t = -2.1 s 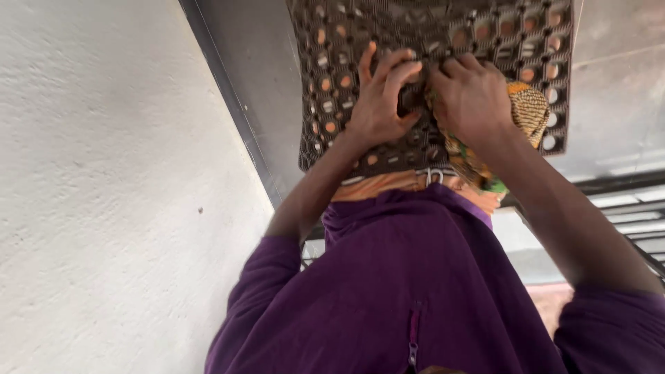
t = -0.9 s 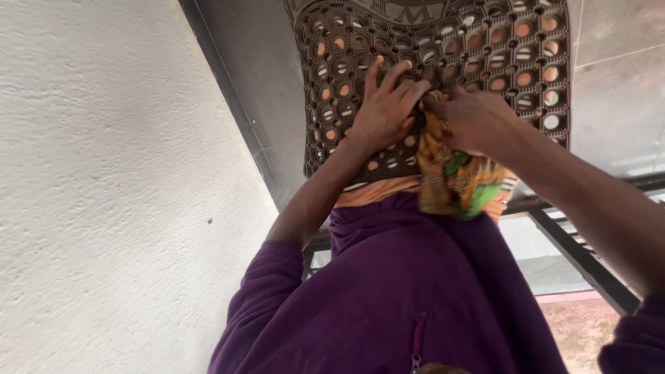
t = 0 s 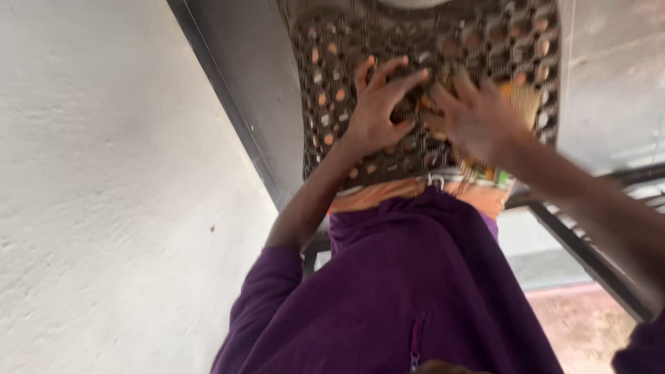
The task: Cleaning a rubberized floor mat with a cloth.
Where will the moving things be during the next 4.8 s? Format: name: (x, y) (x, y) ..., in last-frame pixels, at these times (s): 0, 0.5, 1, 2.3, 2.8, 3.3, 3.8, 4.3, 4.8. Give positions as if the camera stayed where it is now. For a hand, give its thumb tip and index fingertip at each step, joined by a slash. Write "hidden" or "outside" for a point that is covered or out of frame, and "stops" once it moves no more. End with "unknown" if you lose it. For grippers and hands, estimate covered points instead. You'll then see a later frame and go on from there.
orange and green patterned cloth: (494, 125) (439, 141) (506, 77) (477, 114) (463, 132) (475, 155) (459, 163) (456, 133) (435, 146)
brown perforated rubber mat: (426, 81) (429, 70) stops
left hand: (415, 116)/(423, 67) (413, 116)/(427, 67) (413, 116)/(421, 68) (404, 106)/(416, 65) (412, 99)/(413, 66) (412, 107)/(413, 61) (410, 111)/(410, 69) (405, 109)/(409, 60) (391, 106)/(410, 68)
right hand: (454, 137)/(423, 107) (442, 114)/(448, 91) (460, 118)/(422, 110) (436, 116)/(409, 105) (476, 100)/(451, 97) (476, 128)/(460, 96) (436, 143)/(429, 103) (457, 121)/(466, 86) (422, 136)/(431, 106)

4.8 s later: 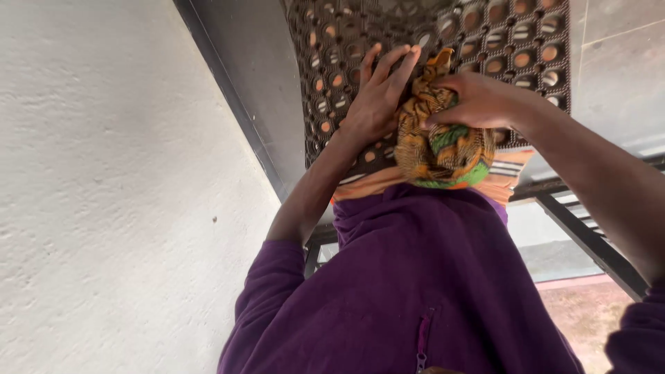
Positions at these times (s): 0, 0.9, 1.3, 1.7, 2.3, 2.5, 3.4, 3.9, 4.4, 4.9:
orange and green patterned cloth: (442, 135) (441, 145) (447, 157) (445, 152) (445, 150) (445, 134) (436, 155) (488, 165) (442, 151) (462, 140)
left hand: (396, 95)/(415, 52) (418, 94)/(426, 51) (424, 100)/(430, 60) (415, 92)/(424, 44) (408, 82)/(427, 49) (404, 89)/(423, 45) (413, 68)/(426, 27) (401, 69)/(428, 26) (399, 67)/(424, 32) (404, 77)/(422, 25)
right hand: (428, 125)/(437, 93) (435, 79)/(446, 78) (427, 128)/(439, 85) (431, 118)/(435, 82) (421, 122)/(439, 94) (428, 114)/(425, 84) (434, 132)/(433, 86) (489, 133)/(483, 103) (435, 124)/(440, 86) (476, 115)/(480, 117)

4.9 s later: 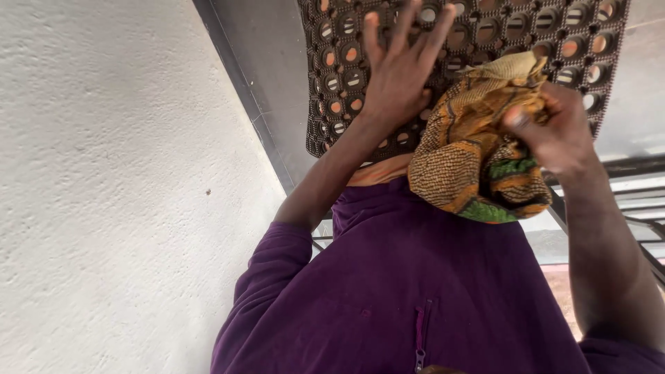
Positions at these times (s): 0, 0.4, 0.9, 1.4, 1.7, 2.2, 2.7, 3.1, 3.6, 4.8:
orange and green patterned cloth: (478, 140) (482, 133) (478, 135) (443, 154) (437, 157) (439, 163) (442, 162) (434, 163) (437, 159) (442, 149)
brown perforated rubber mat: (457, 44) (449, 47) (437, 55) (444, 59) (449, 55) (448, 49) (451, 45) (445, 47) (452, 44) (459, 43)
left hand: (421, 66)/(450, 12) (412, 82)/(423, 33) (406, 93)/(409, 37) (392, 93)/(416, 35) (389, 88)/(421, 33) (398, 83)/(435, 31) (401, 85)/(426, 44) (402, 89)/(413, 28) (406, 89)/(416, 26) (413, 67)/(439, 25)
right hand: (497, 114)/(501, 116) (532, 74)/(531, 47) (505, 81)/(515, 84) (432, 90)/(440, 77) (431, 117)/(422, 73) (421, 110)/(426, 84) (430, 96)/(432, 83) (414, 92)/(423, 81) (420, 103)/(430, 75) (428, 119)/(440, 90)

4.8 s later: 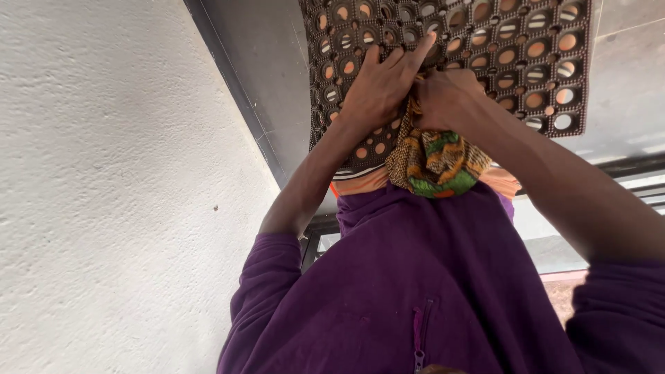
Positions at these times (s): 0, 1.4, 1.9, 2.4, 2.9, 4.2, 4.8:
orange and green patterned cloth: (434, 154) (436, 159) (442, 145) (418, 134) (415, 147) (464, 128) (411, 122)
left hand: (403, 76)/(424, 35) (404, 72)/(432, 31) (406, 82)/(425, 22) (408, 74)/(427, 36) (409, 80)/(429, 28) (398, 74)/(407, 30) (384, 63)/(404, 32)
right hand: (420, 125)/(430, 98) (418, 123)/(428, 82) (437, 96)/(430, 68) (425, 80)/(434, 69) (418, 94)/(427, 68) (431, 93)/(412, 77) (415, 77)/(426, 72)

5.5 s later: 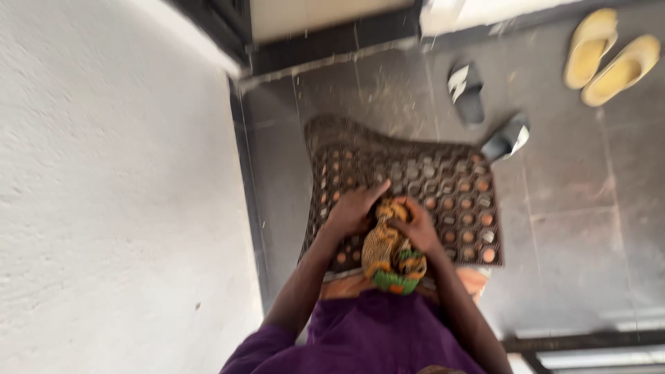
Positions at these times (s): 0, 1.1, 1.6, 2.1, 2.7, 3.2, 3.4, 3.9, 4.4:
orange and green patterned cloth: (393, 251) (378, 251) (378, 249) stops
left hand: (367, 216)/(387, 179) (372, 195)/(389, 170) (372, 194)/(381, 171) (370, 201)/(381, 169) (371, 207)/(385, 174) (371, 203)/(388, 173) stops

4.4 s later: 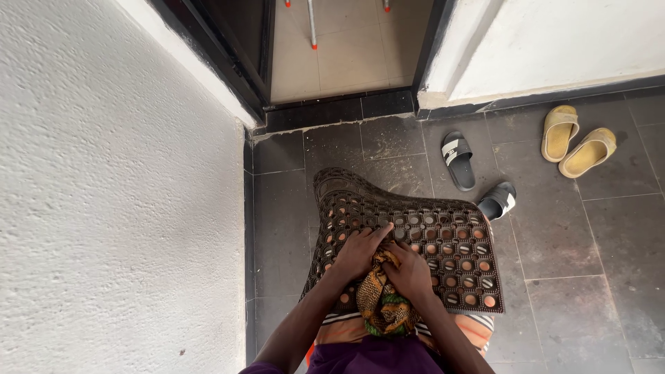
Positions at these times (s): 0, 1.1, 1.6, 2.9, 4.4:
orange and green patterned cloth: (382, 297) (401, 301) (388, 298) (388, 300) (379, 295)

